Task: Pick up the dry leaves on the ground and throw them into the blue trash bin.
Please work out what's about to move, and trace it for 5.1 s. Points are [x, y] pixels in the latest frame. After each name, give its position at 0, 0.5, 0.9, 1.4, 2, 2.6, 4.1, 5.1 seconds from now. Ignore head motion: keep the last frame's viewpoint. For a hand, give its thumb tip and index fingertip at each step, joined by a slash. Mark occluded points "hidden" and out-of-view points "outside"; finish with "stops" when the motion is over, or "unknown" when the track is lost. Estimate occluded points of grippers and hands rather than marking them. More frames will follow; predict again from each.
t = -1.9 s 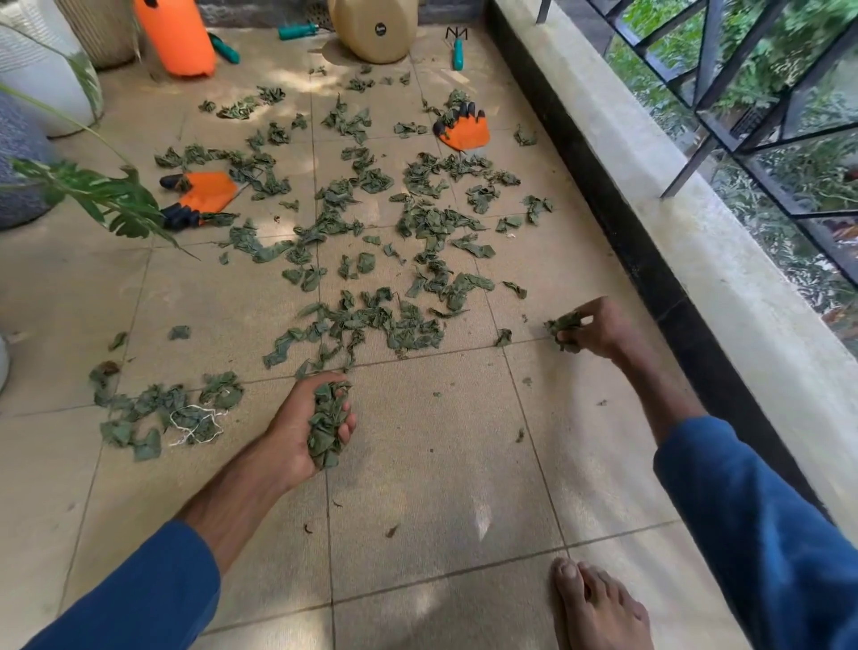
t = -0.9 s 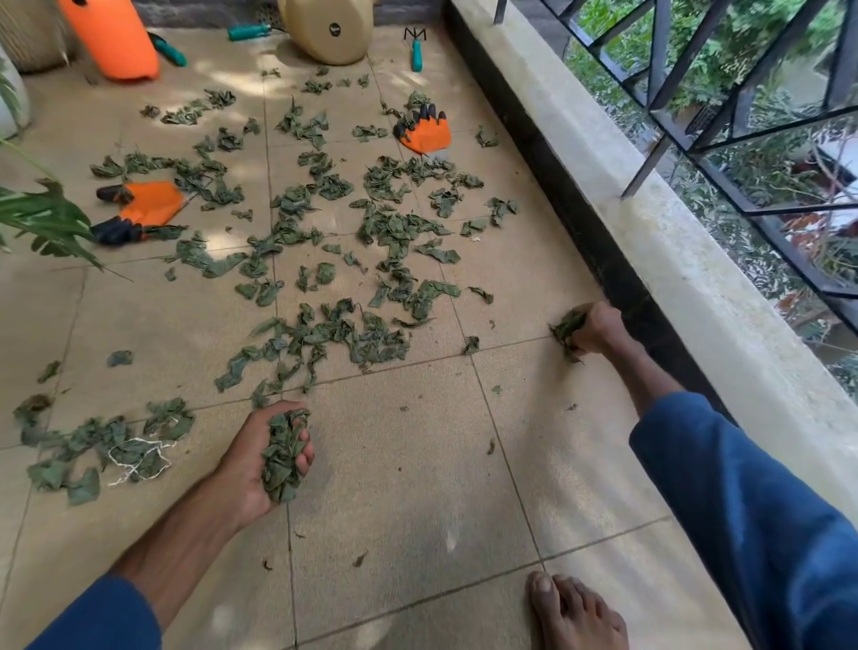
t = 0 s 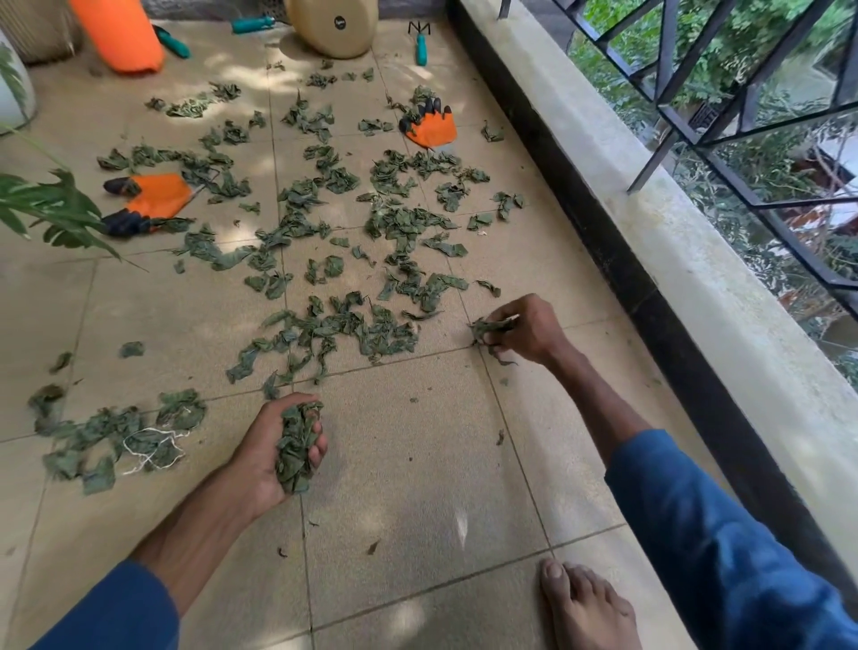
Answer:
large bunch of dry green leaves: [296, 446] [300, 441] [310, 409] [282, 394] [226, 387] [243, 377] [321, 249] [323, 240]
left hand: [322, 400]/[316, 421] [319, 396]/[313, 411] [289, 369]/[341, 371] [257, 336]/[308, 356] [240, 334]/[248, 355] [205, 329]/[233, 345] [331, 206]/[331, 219] [336, 197]/[333, 209]
right hand: [494, 338]/[493, 328] [423, 349]/[429, 328] [289, 385]/[299, 356] [299, 412]/[271, 368] [234, 408]/[221, 421] [238, 290]/[240, 309] [453, 278]/[455, 280] [428, 300]/[433, 294]

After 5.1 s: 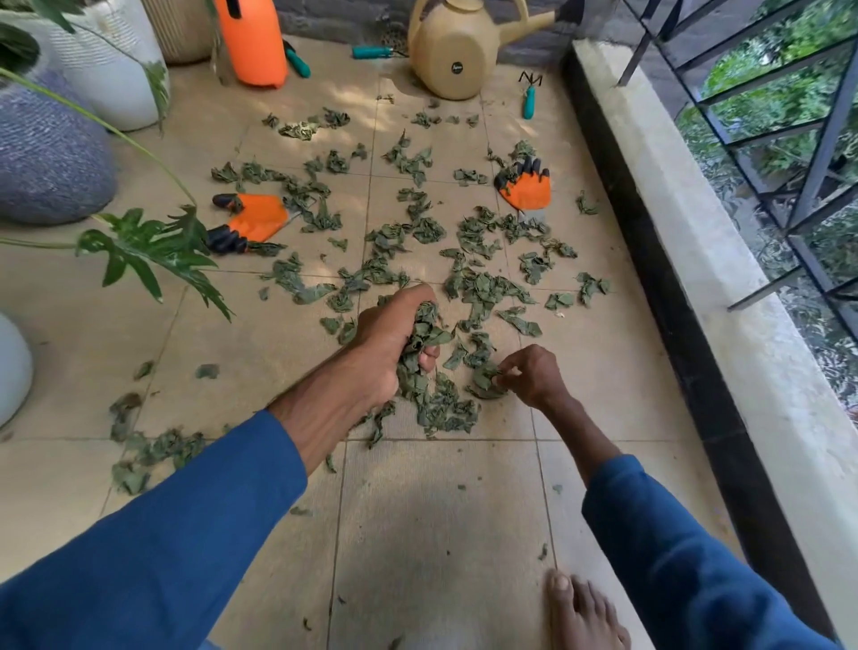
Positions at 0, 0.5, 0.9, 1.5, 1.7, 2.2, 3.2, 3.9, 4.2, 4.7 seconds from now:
large bunch of dry green leaves: [422, 342] [412, 332] [405, 322] [409, 322] [410, 322] [410, 325] [403, 341] [404, 344] [398, 333] [386, 332]
small clump of dry green leaves: [449, 407] [449, 407] [449, 407] [449, 407] [449, 407] [449, 407] [449, 407] [449, 407] [449, 407] [450, 428]
left hand: [445, 303]/[439, 313] [431, 299]/[423, 308] [425, 293]/[417, 304] [429, 290]/[421, 302] [429, 291]/[421, 300] [429, 294]/[422, 303] [383, 286]/[429, 321] [402, 303]/[405, 322] [404, 290]/[396, 318] [390, 294]/[380, 317]
right hand: [495, 383]/[501, 377] [507, 391]/[511, 376] [501, 407]/[500, 398] [506, 418]/[525, 384] [488, 411]/[511, 386] [524, 398]/[526, 383] [414, 345]/[398, 322] [423, 323]/[428, 313] [457, 416]/[477, 402] [476, 433]/[463, 440]

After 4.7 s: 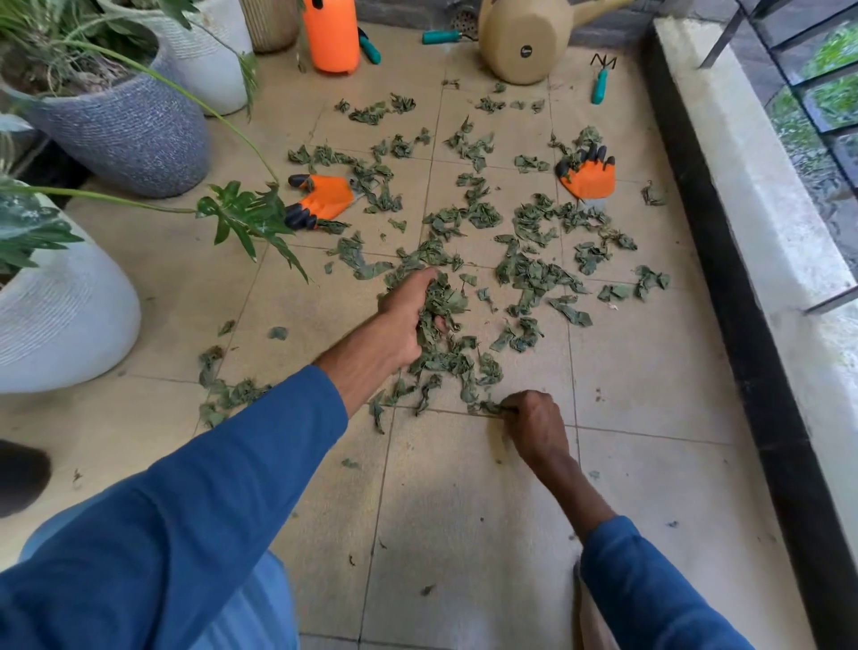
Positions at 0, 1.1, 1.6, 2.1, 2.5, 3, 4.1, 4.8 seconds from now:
large bunch of dry green leaves: [440, 308] [443, 310] [448, 307] [443, 303] [436, 301] [432, 302] [419, 300] [406, 292]
small clump of dry green leaves: [492, 406] [492, 398] [493, 409] [489, 408] [462, 383] [454, 400] [423, 426] [387, 407]
left hand: [446, 272]/[434, 294] [442, 273]/[443, 294] [449, 270]/[446, 293] [446, 269]/[449, 290] [439, 271]/[442, 289] [433, 270]/[435, 285] [420, 266]/[423, 280] [403, 265]/[407, 278]
right hand: [517, 413]/[504, 418] [514, 398]/[499, 386] [512, 415]/[497, 406] [507, 407]/[492, 399] [476, 382]/[464, 375] [464, 388]/[462, 392] [430, 419]/[428, 420] [407, 404]/[400, 396]

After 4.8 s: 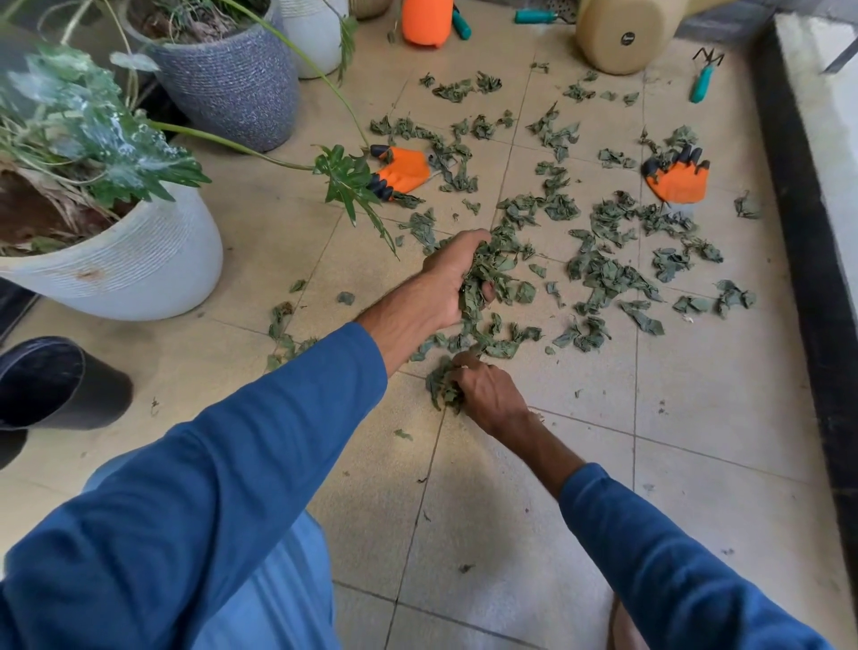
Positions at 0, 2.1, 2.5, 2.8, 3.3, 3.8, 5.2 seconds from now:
large bunch of dry green leaves: [491, 272] [437, 255] [439, 254] [448, 259] [409, 258] outside hidden
small clump of dry green leaves: [445, 385] [424, 355] [419, 374] [438, 344] [433, 311] outside hidden
left hand: [493, 244]/[493, 258] [439, 222]/[442, 235] [438, 221]/[444, 235] [452, 219]/[456, 238] [407, 187]/[402, 208] outside unknown
right hand: [466, 385]/[458, 376] [437, 358]/[421, 348] [437, 370]/[424, 360] [451, 369]/[440, 342] [429, 327]/[428, 305] outside unknown

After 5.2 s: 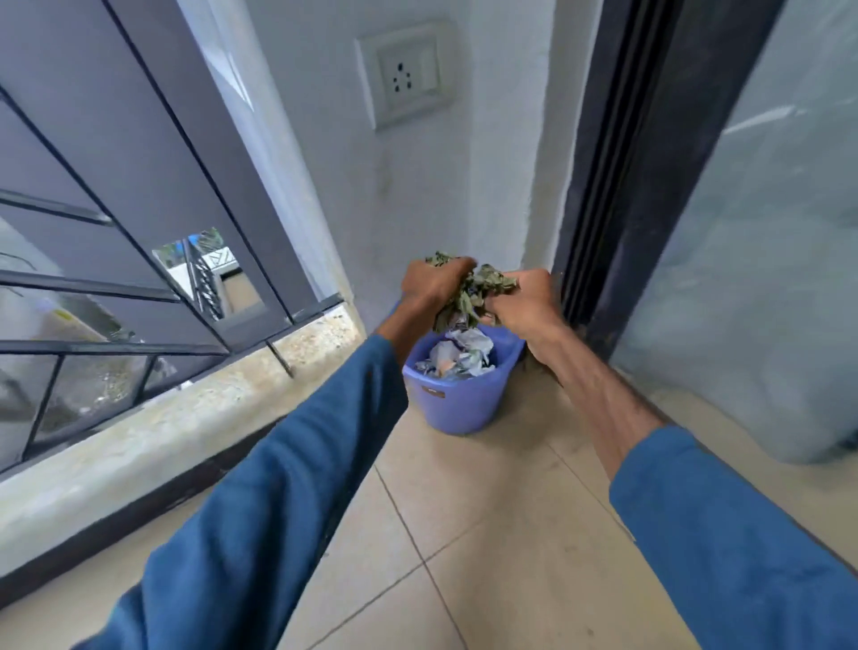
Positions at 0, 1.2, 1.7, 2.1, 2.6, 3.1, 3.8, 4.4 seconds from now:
large bunch of dry green leaves: [460, 295] [497, 403] hidden hidden hidden hidden hidden hidden
left hand: [476, 259]/[464, 278] outside unknown
right hand: [478, 303]/[489, 307] outside outside unknown

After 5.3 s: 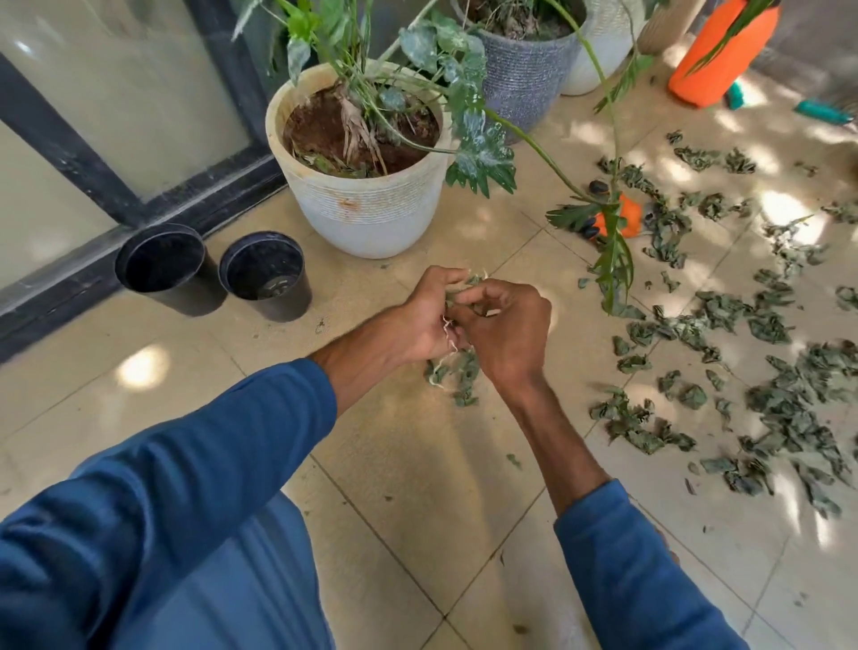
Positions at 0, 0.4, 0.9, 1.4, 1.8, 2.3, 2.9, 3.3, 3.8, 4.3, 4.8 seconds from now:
bunch of dry leaves with white string: [452, 330] [433, 352] [410, 339] [406, 331] [405, 329] [407, 331] [420, 324] [417, 325] [436, 355] [431, 352] [416, 336]
left hand: [464, 278]/[481, 299] [437, 300]/[452, 312] [427, 302]/[430, 314] [422, 288]/[421, 308] [427, 288]/[423, 306] [429, 288]/[425, 309] [437, 289]/[433, 307] [435, 289]/[432, 309] [446, 321]/[457, 344] [446, 303]/[455, 334] [431, 295]/[433, 314]
right hand: [453, 308]/[453, 296] [450, 339]/[432, 346] [464, 363]/[474, 368] [468, 404]/[467, 401] [458, 380]/[459, 368] [471, 374]/[482, 353] [469, 380]/[459, 376] [503, 353]/[511, 338] [496, 323]/[496, 311] [463, 336]/[459, 317] [481, 400]/[476, 400]

